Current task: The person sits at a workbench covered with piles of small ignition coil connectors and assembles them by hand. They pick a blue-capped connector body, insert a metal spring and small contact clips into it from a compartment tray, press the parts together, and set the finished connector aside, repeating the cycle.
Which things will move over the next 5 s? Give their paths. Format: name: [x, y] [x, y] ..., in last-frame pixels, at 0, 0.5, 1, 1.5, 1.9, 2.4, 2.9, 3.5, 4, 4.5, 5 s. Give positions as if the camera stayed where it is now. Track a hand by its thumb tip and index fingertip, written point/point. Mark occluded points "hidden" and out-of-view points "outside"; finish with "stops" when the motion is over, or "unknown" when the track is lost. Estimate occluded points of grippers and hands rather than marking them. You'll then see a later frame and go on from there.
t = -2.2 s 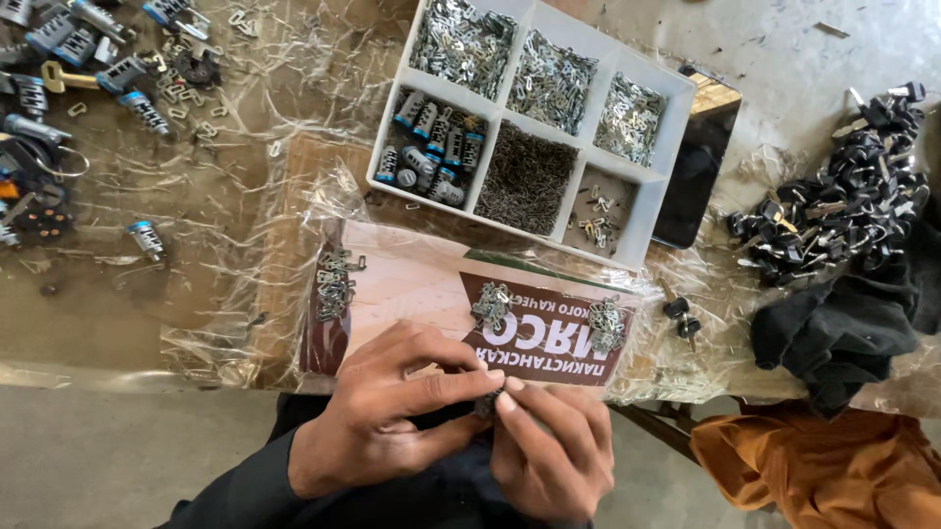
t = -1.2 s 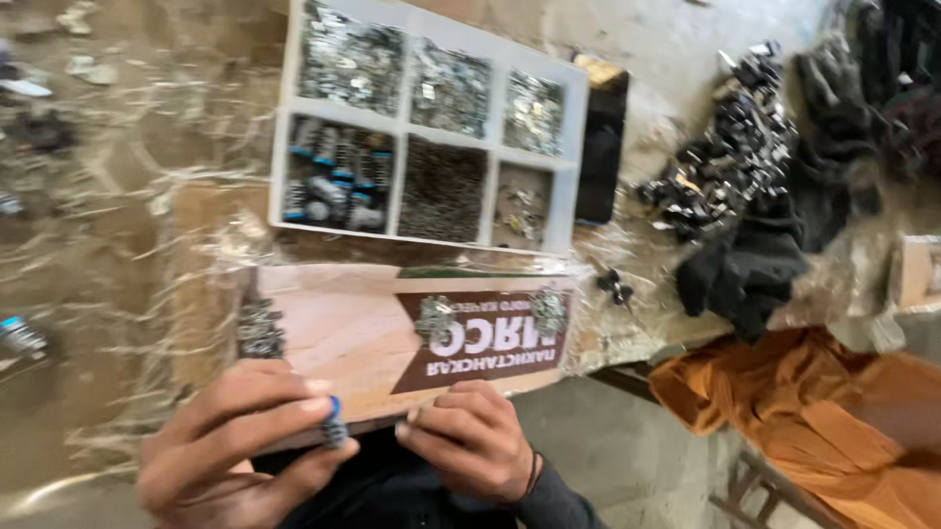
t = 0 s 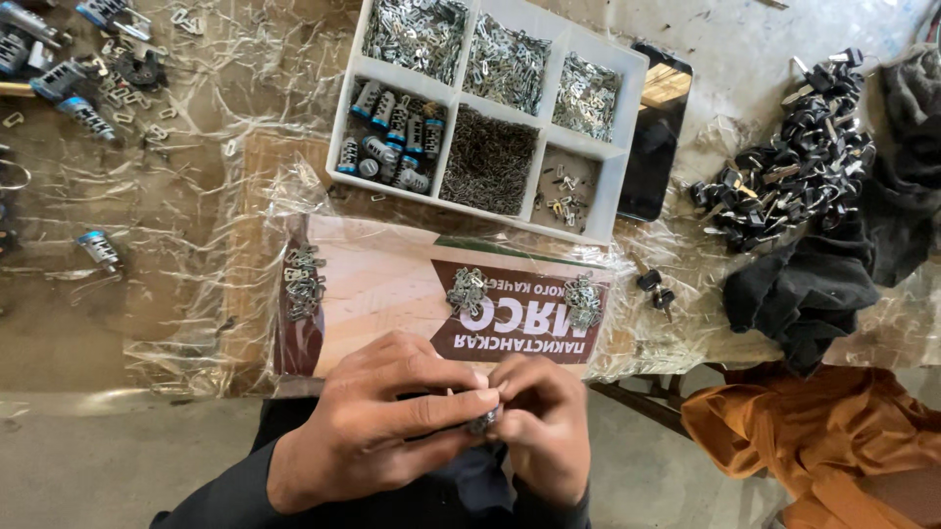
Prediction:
blue-capped grey slotted cylinder: [484, 417] [449, 391] [477, 409] [475, 409] [471, 415] [281, 345] [309, 348] [348, 376] [458, 396] [462, 399] [467, 412]
left hand: [471, 430]/[487, 393] [448, 414]/[449, 365] [473, 430]/[482, 385] [466, 421]/[477, 379] [464, 431]/[473, 390] [294, 368]/[252, 321] [326, 369]/[288, 325] [357, 396]/[326, 350] [449, 419]/[454, 370] [458, 421]/[460, 370] [462, 432]/[470, 384]
right hand: [491, 391]/[504, 372] [463, 379]/[495, 326] [514, 397]/[534, 394] [489, 420]/[510, 411] [478, 422]/[494, 397] [374, 359]/[379, 327] [352, 378]/[383, 297] [385, 396]/[376, 356] [489, 387]/[509, 388] [471, 405]/[482, 403] [500, 365]/[515, 345]

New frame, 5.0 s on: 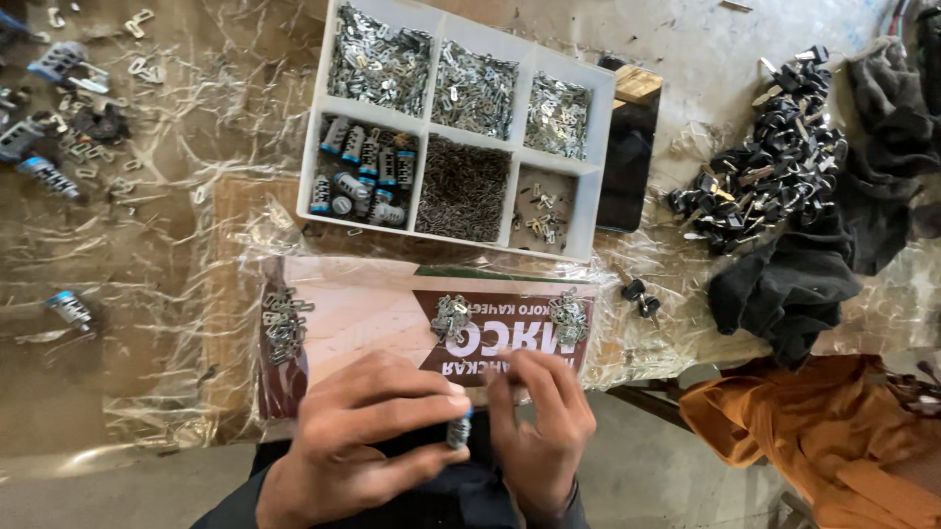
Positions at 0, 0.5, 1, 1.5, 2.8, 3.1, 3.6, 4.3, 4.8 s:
blue-capped grey slotted cylinder: [459, 429] [442, 421] [470, 427] [470, 432] [476, 430] [481, 434] [486, 430] [493, 427] [466, 380]
left hand: [455, 449]/[459, 402] [444, 442]/[439, 389] [461, 451]/[472, 400] [460, 455]/[471, 401] [465, 455]/[477, 401] [472, 455]/[484, 404] [473, 454]/[485, 400] [481, 451]/[493, 396] [448, 396]/[469, 363]
right hand: [492, 375]/[505, 353] [490, 405]/[518, 361] [502, 415]/[522, 418] [477, 434]/[494, 431] [481, 410]/[535, 369] [491, 424]/[507, 413] [497, 451]/[519, 449] [506, 425]/[517, 391] [626, 298]/[648, 282]

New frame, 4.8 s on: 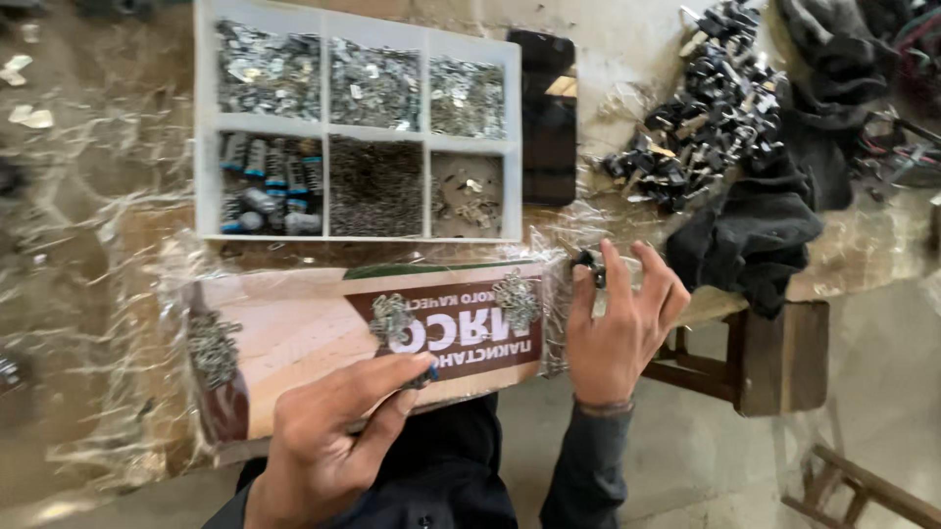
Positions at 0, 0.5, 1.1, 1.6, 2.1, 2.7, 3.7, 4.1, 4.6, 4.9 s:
pair of black-headed keys: [593, 269] [510, 374] [443, 381] [446, 388] hidden hidden hidden hidden hidden hidden
blue-capped grey slotted cylinder: hidden hidden hidden hidden hidden hidden hidden [305, 177] [417, 292] [421, 288]
left hand: [404, 396]/[416, 360] [401, 391]/[417, 369] [404, 398]/[407, 376] [400, 408]/[393, 380] [348, 385]/[319, 350] [392, 371]/[379, 342] [285, 191]/[298, 161] [303, 190]/[303, 160] [397, 336]/[406, 301] [408, 316]/[398, 246]
right hand: [583, 271]/[602, 251] [515, 387]/[521, 360] [440, 392]/[435, 368] [452, 399]/[450, 380] [517, 291]/[525, 200] [487, 361]/[487, 346] [434, 344]/[438, 327] [428, 314]/[441, 296] [445, 313]/[443, 290] [443, 295]/[442, 273]

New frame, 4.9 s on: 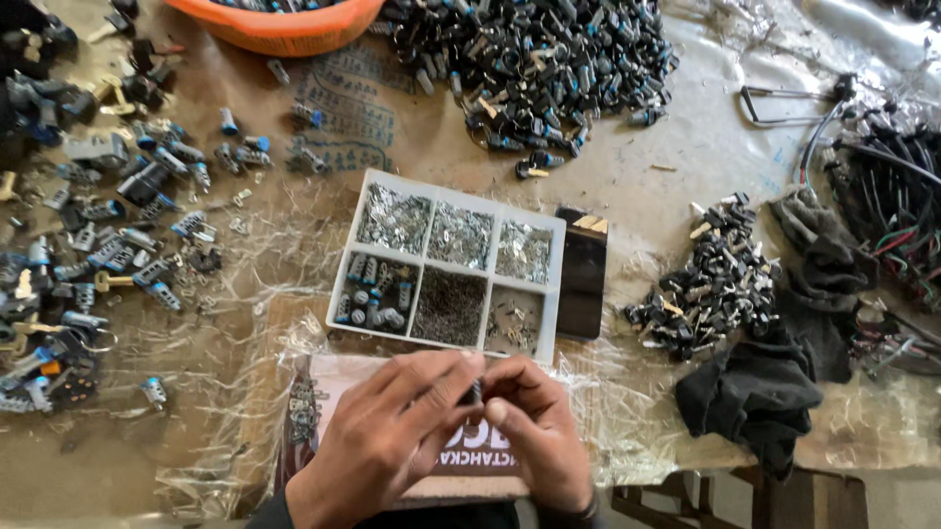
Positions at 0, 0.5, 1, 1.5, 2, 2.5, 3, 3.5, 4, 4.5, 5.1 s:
blue-capped grey slotted cylinder: [473, 391] [440, 308] [448, 323] [455, 325] [455, 325] [439, 315] [446, 321] [449, 327] [446, 325] [448, 326] [451, 335]
left hand: [460, 412]/[468, 356] [439, 330]/[425, 283] [446, 342]/[438, 300] [454, 349]/[443, 303] [454, 347]/[447, 305] [442, 338]/[430, 292] [447, 347]/[436, 298] [449, 344]/[441, 303] [446, 349]/[435, 302] [450, 353]/[440, 304] [445, 353]/[446, 310]
right hand: [488, 400]/[489, 381] [452, 291]/[455, 284] [467, 323]/[462, 325] [475, 318]/[471, 330] [474, 317]/[477, 308] [470, 301]/[473, 298] [470, 323]/[470, 326] [468, 332]/[472, 326] [474, 336]/[470, 334] [474, 334]/[472, 332] [473, 346]/[470, 335]

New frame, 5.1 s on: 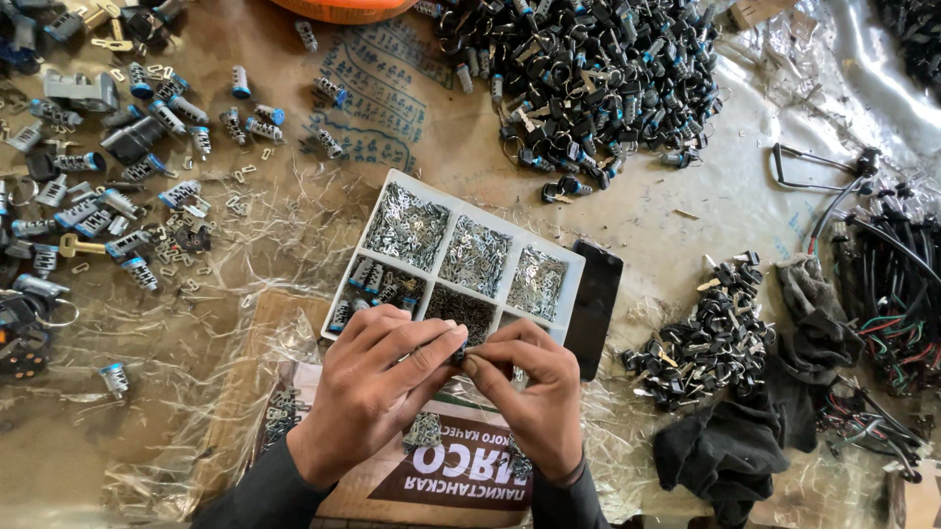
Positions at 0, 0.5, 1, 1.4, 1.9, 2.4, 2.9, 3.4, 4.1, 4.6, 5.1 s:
blue-capped grey slotted cylinder: [457, 356] [459, 353] [454, 352] [455, 353] [456, 356] [459, 362] hidden hidden [446, 337] [447, 344] [453, 349]
left hand: [447, 371]/[457, 331] [451, 369]/[457, 329] [449, 371]/[447, 329] [451, 372]/[448, 329] [452, 371]/[456, 333] [457, 381]/[453, 336] [459, 378]/[466, 332] [445, 371]/[459, 327] [446, 358]/[448, 310] [446, 362]/[441, 323] [450, 367]/[448, 325]
right hand: [473, 366]/[472, 354] [472, 357]/[467, 360] [475, 359]/[467, 363] [477, 356]/[472, 356] [470, 364]/[470, 357] [477, 369]/[474, 361] [466, 367]/[470, 357] [468, 365]/[469, 354] [457, 326]/[463, 312] [456, 319]/[461, 308] [468, 349]/[471, 340]

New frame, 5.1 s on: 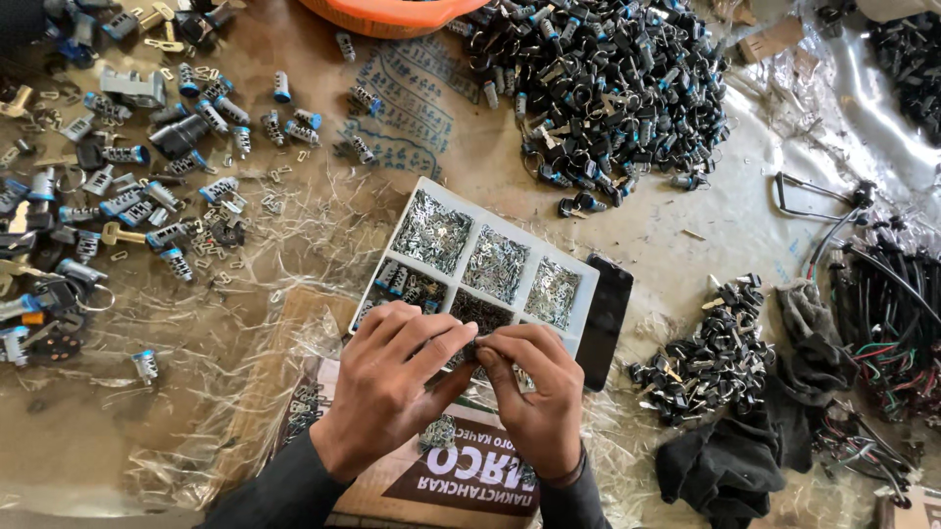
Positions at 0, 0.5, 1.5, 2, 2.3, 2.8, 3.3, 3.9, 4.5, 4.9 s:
blue-capped grey slotted cylinder: [470, 350] [471, 350] [472, 352] [471, 350] [473, 355] [477, 364] [444, 361] [459, 361] [450, 356] [405, 420]
black-headed keys with metal blades: hidden hidden hidden hidden hidden hidden hidden hidden [736, 421] [588, 439]
left hand: [466, 367]/[468, 326] [470, 374]/[481, 334] [469, 370]/[467, 331] [467, 366]/[468, 325] [464, 365]/[472, 328] [471, 388]/[472, 343] [447, 385]/[439, 334] [456, 386]/[459, 344] [454, 378]/[449, 329] [415, 450]/[400, 394]
right hand: [483, 352]/[486, 343] [489, 359]/[488, 350] [474, 327]/[476, 316] [487, 344]/[491, 333] [481, 352]/[480, 343] [486, 368]/[490, 353] [732, 292]/[761, 282] [703, 279]/[711, 276] [758, 425]/[751, 423] [572, 415]/[581, 405]

